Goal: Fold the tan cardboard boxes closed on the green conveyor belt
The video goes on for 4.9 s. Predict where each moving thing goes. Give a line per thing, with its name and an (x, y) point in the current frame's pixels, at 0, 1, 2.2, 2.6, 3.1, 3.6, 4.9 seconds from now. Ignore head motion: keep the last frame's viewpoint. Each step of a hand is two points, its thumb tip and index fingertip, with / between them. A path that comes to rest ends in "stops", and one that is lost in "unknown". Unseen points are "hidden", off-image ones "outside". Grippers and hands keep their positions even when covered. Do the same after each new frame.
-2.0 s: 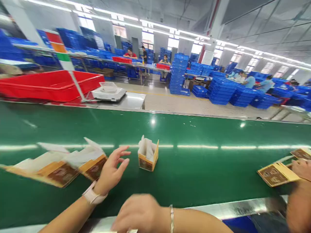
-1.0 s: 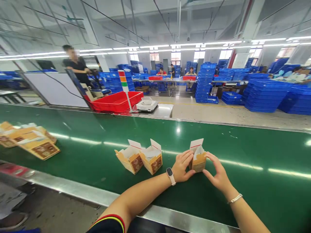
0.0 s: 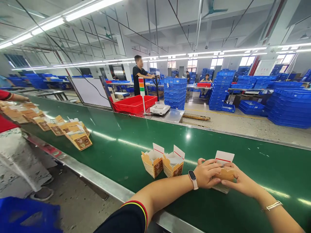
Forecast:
tan cardboard box: (225, 175) (242, 188) (297, 211) stops
tan cardboard box: (173, 164) (173, 164) (230, 206) (241, 210) (261, 220) (273, 226) outside
tan cardboard box: (153, 162) (153, 162) (153, 162) (153, 162) (153, 162) (153, 162) (260, 210)
left hand: (219, 179)/(223, 172) (240, 180)/(239, 176) (216, 222)/(215, 190) (225, 206)/(232, 195) (245, 211)/(245, 214) (260, 212)/(253, 200) (251, 196)/(244, 183)
right hand: (220, 181)/(216, 173) (243, 182)/(247, 179) (231, 218)/(227, 195) (227, 218)/(227, 207) (255, 214)/(245, 209) unknown

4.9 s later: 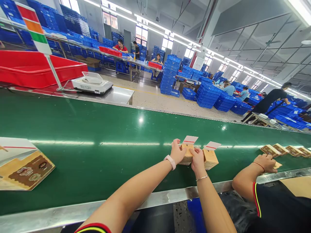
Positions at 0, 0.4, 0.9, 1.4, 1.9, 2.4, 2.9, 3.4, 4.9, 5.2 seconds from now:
tan cardboard box: (24, 168) (24, 168) (48, 160) (75, 151) (89, 151) (104, 153) (121, 153) (140, 149) (202, 151) (202, 151)
tan cardboard box: hidden hidden outside outside outside outside outside (96, 143) (154, 154) (162, 157)
left hand: (184, 149)/(181, 142) (188, 150)/(184, 145) (62, 169)/(36, 164) (81, 159)/(86, 147) (106, 152)/(114, 149) (113, 149)/(113, 145) (128, 149)/(128, 143) (112, 150)/(89, 142) (157, 159)/(158, 154) (165, 161)/(163, 160)
right hand: (190, 148)/(192, 148) (197, 148)/(200, 148) (131, 171)/(133, 152) (87, 169)/(88, 154) (107, 158)/(106, 149) (123, 147)/(126, 149) (133, 146)/(135, 142) (147, 153)/(146, 151) (150, 164)/(149, 159) (161, 162)/(158, 162)

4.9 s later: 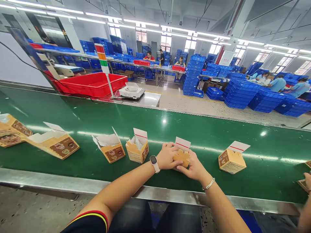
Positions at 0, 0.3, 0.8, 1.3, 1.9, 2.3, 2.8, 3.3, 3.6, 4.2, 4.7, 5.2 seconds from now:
tan cardboard box: (182, 157) (190, 162) (199, 167) (204, 172) (213, 174) (238, 172) stops
tan cardboard box: (138, 149) (138, 149) (138, 149) (138, 149) (138, 149) (138, 149) (185, 158) (201, 166) (207, 170) (214, 171) (224, 172) (279, 179)
left hand: (183, 163)/(183, 158) (190, 167)/(189, 165) (197, 173)/(200, 168) (202, 166)/(199, 161) (206, 166)/(200, 157) (170, 172)/(157, 150) (182, 175)/(176, 155) (192, 168)/(195, 155) (199, 172)/(200, 156) (210, 173)/(211, 165) (219, 181)/(223, 171) (197, 160)/(195, 148)
right hand: (177, 167)/(175, 161) (188, 167)/(184, 166) (200, 168)/(197, 173) (203, 167)/(206, 162) (212, 165)/(215, 163) (217, 182)/(219, 176) (181, 167)/(181, 156) (199, 170)/(192, 165) (208, 174)/(198, 167) (215, 168)/(219, 165) (219, 169)/(220, 164) (216, 172)/(220, 162)

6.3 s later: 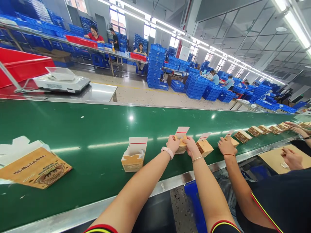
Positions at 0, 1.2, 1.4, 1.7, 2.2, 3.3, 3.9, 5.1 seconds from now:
tan cardboard box: (181, 142) (194, 138) stops
tan cardboard box: (135, 157) (162, 152) (165, 151) (168, 147) stops
tan cardboard box: (34, 167) (34, 167) (34, 167) (34, 167) (113, 147) (140, 147) (155, 149) (203, 146)
left hand: (181, 138)/(176, 134) (161, 147)/(158, 139) (164, 146)/(161, 141) (125, 164)/(111, 160) (99, 139)/(107, 135) (152, 151)/(150, 147) (156, 143)/(155, 138) (130, 178)/(123, 169)
right hand: (213, 140)/(217, 134) (163, 147)/(168, 144) (168, 143)/(172, 140) (155, 164)/(160, 154) (119, 156)/(132, 134) (156, 147)/(148, 143) (161, 144)/(165, 140) (187, 141)/(190, 136)

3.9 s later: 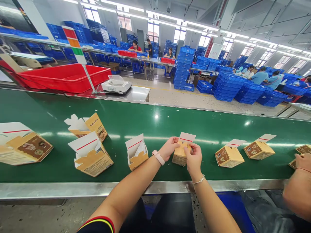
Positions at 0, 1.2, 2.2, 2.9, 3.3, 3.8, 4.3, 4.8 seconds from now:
tan cardboard box: (182, 152) (244, 161) stops
tan cardboard box: (137, 154) (137, 154) (181, 154) (190, 157) (196, 158) (243, 160) stops
tan cardboard box: (92, 157) (92, 157) (92, 157) (92, 157) (92, 157) (92, 157) (182, 156) (188, 157)
left hand: (180, 145)/(180, 141) (157, 174)/(152, 164) (175, 161)/(179, 152) (188, 152)/(186, 146) (198, 151)/(193, 146) (187, 188)/(188, 181) (181, 165)/(183, 152) (184, 156)/(182, 146)
right hand: (185, 147)/(189, 144) (215, 149)/(218, 144) (175, 164)/(173, 154) (230, 149)/(233, 146) (227, 146)/(225, 144) (207, 158)/(202, 160) (179, 167)/(179, 154) (191, 152)/(195, 152)

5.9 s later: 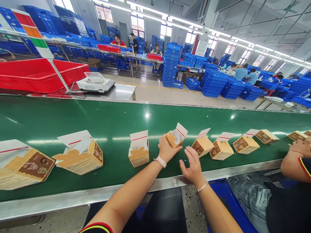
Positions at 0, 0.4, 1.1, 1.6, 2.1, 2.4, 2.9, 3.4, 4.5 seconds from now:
tan cardboard box: (176, 137) (185, 143) (193, 146) (218, 147) stops
tan cardboard box: (139, 152) (139, 152) (139, 152) (139, 152) (180, 147) (183, 147) (192, 146) (191, 149) (201, 154)
left hand: (180, 148)/(170, 135) (181, 151)/(181, 139) (189, 143)/(186, 138) (171, 167)/(167, 156) (178, 148)/(178, 149) (183, 143)/(179, 138) (187, 155)/(186, 150) (196, 169)/(201, 154) (203, 167)/(206, 156)
right hand: (181, 159)/(183, 148) (181, 150)/(177, 145) (191, 143)/(195, 140) (182, 155)/(184, 144) (180, 145)/(180, 149) (185, 141)/(191, 142) (191, 142)/(194, 140) (195, 148)/(193, 147) (199, 164)/(203, 153)

